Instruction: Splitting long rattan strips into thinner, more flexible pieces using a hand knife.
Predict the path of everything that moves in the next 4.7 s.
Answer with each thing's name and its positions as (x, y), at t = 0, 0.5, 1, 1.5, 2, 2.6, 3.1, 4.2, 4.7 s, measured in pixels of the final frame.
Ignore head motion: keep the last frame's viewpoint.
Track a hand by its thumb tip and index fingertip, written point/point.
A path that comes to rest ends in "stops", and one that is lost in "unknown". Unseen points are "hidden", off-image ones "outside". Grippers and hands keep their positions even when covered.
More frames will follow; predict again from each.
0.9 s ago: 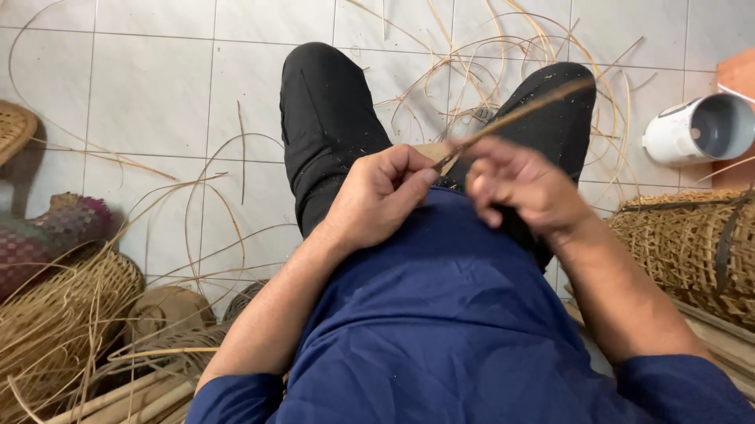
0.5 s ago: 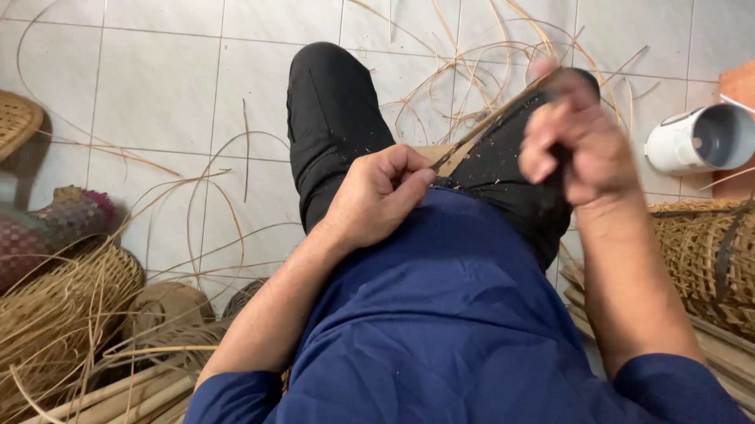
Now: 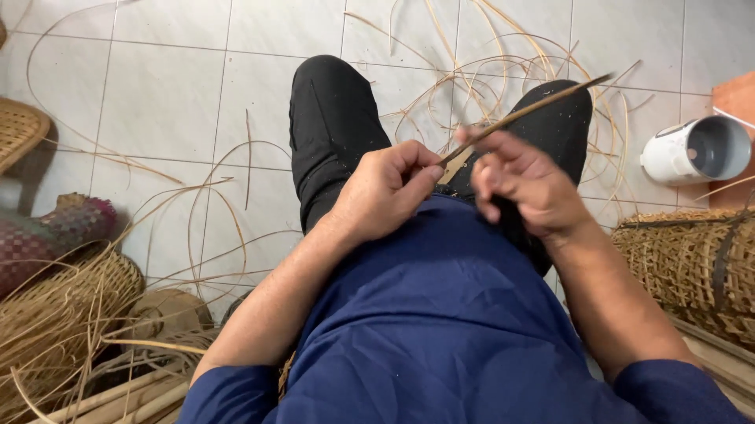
long rattan strip: (448, 158) (447, 163) (449, 168) (449, 167) (465, 146) (462, 148) (461, 151) (453, 153) (453, 151)
hand knife with dark handle: (481, 153) (532, 132) (468, 162) (482, 158) (447, 165) (447, 167) (447, 165) (441, 171) (441, 168)
left hand: (433, 171)/(439, 174) (424, 181)/(428, 184) (429, 183)/(431, 188) (428, 191)/(428, 189) (458, 166)/(451, 181) (450, 171)/(449, 171) (453, 177)/(443, 170) (444, 171)/(448, 182) (443, 175)/(439, 183)
right hand: (487, 176)/(469, 135) (529, 136)/(518, 89) (475, 192)/(460, 152) (482, 176)/(474, 144) (456, 192)/(452, 136) (454, 194)/(447, 141) (454, 194)/(451, 137) (448, 194)/(451, 136) (450, 195)/(445, 141)

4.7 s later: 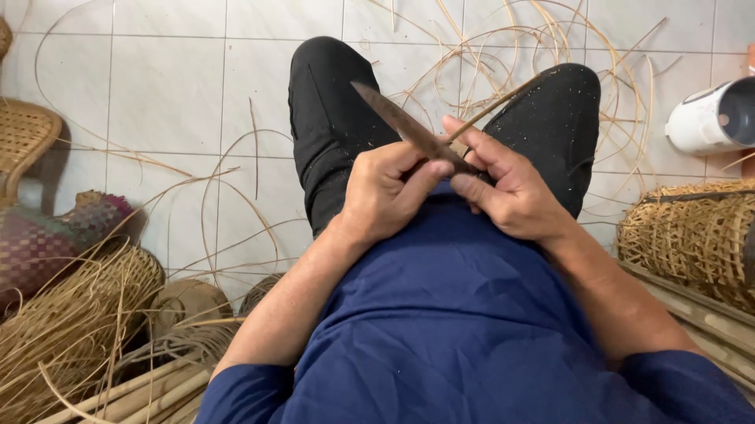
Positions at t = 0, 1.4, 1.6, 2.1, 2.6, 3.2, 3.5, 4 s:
hand knife with dark handle: (444, 153) (511, 121) (456, 155) (520, 107) (487, 131) (477, 135) (451, 151) (478, 137)
left hand: (444, 161)/(441, 169) (439, 155)/(442, 161) (443, 155)/(444, 162) (441, 156)/(440, 162) (438, 158)/(436, 164) (437, 158)/(434, 165) (431, 156)/(437, 165) (427, 155)/(420, 175)
right hand: (454, 180)/(447, 124) (516, 141)/(499, 97) (476, 179)/(455, 136) (517, 129)/(502, 69) (490, 159)/(466, 114) (479, 164)/(457, 121) (461, 176)/(441, 131) (474, 154)/(448, 118)

